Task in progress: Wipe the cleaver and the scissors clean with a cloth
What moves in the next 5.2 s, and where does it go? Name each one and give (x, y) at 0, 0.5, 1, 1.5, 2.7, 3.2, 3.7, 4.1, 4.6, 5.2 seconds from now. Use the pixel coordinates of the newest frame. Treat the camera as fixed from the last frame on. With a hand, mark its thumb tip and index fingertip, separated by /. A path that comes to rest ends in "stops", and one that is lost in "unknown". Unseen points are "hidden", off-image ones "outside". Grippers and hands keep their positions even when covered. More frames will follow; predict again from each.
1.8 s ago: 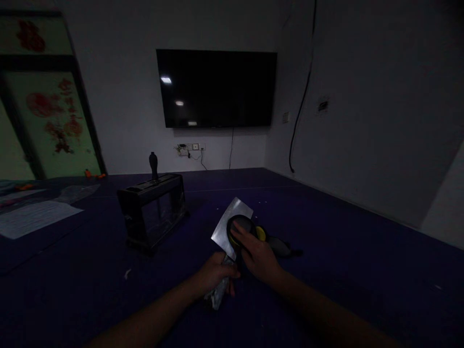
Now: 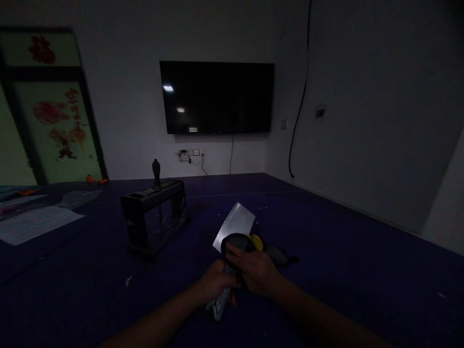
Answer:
right hand: (243, 269)/(226, 257) (235, 267)/(221, 247) (244, 270)/(227, 254) (243, 270)/(227, 253) (242, 268)/(226, 252) (243, 268)/(227, 253) (243, 266)/(227, 251) stops

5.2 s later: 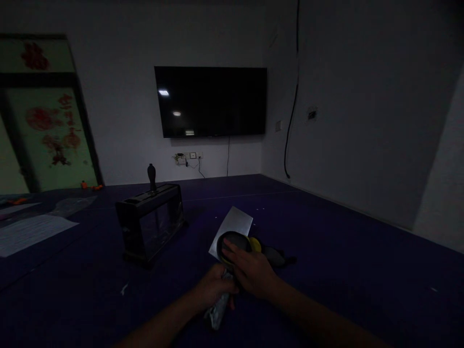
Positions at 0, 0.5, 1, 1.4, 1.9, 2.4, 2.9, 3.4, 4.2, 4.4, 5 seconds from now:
right hand: (238, 268)/(222, 254) (235, 269)/(219, 255) (240, 262)/(227, 246) (238, 265)/(223, 251) (240, 258)/(228, 241) (241, 259)/(230, 244) (241, 261)/(230, 245) (241, 261)/(229, 246) (238, 257)/(225, 241) (240, 255)/(228, 239) (240, 257)/(229, 242)

